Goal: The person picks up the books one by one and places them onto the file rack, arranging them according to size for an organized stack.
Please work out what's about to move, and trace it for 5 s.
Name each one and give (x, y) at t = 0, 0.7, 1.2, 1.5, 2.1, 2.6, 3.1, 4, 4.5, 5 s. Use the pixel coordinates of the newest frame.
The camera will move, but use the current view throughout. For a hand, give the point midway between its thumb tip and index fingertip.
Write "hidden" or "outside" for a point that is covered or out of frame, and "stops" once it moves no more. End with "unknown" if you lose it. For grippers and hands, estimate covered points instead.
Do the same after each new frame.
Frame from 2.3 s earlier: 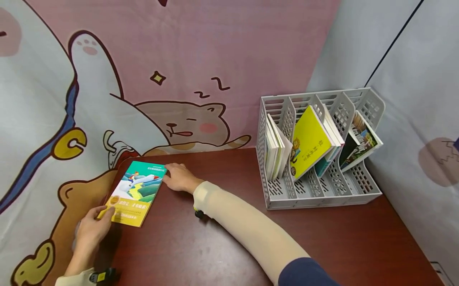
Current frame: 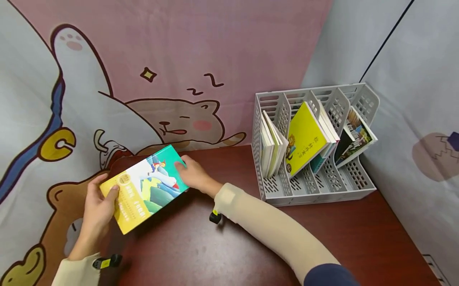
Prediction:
green and yellow illustrated book: (145, 188) (199, 166) (227, 176) (231, 174) (227, 182) (222, 171) (222, 168) (227, 174) (244, 169) (317, 137)
left hand: (112, 180) (168, 164) (200, 171) (197, 166) (216, 187) (211, 178) (217, 178) (222, 185) (234, 200) (250, 199)
right hand: (177, 162) (235, 152) (261, 160) (257, 155) (243, 147) (248, 149) (235, 166) (241, 155) (263, 144) (345, 117)

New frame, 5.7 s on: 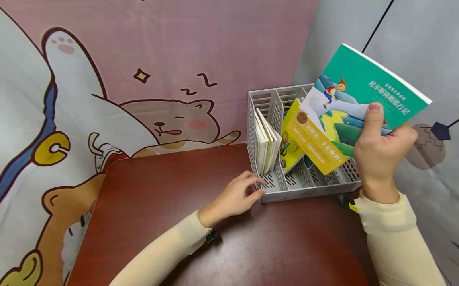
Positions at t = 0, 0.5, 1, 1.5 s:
green and yellow illustrated book: (351, 111) (311, 117) (299, 124) (295, 127)
right hand: (379, 95) (326, 103) (314, 108) (310, 119)

